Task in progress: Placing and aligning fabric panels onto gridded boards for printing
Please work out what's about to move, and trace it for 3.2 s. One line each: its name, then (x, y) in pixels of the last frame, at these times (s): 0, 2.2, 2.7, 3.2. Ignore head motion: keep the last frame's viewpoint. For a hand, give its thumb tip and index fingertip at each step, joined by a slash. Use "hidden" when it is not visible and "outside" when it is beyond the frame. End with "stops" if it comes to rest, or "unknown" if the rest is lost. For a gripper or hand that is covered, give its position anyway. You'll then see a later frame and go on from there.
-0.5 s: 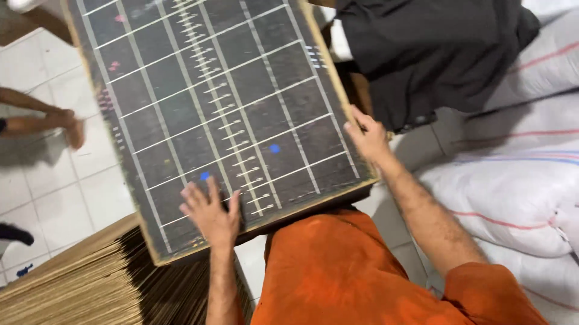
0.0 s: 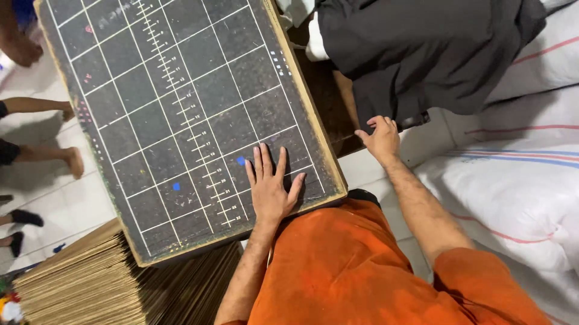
dark gray fabric panel: (425, 56) (338, 261) (290, 300) outside
left hand: (304, 174)/(284, 147) (252, 312)/(257, 294) outside outside
right hand: (360, 130)/(369, 124) outside/(328, 296) unknown

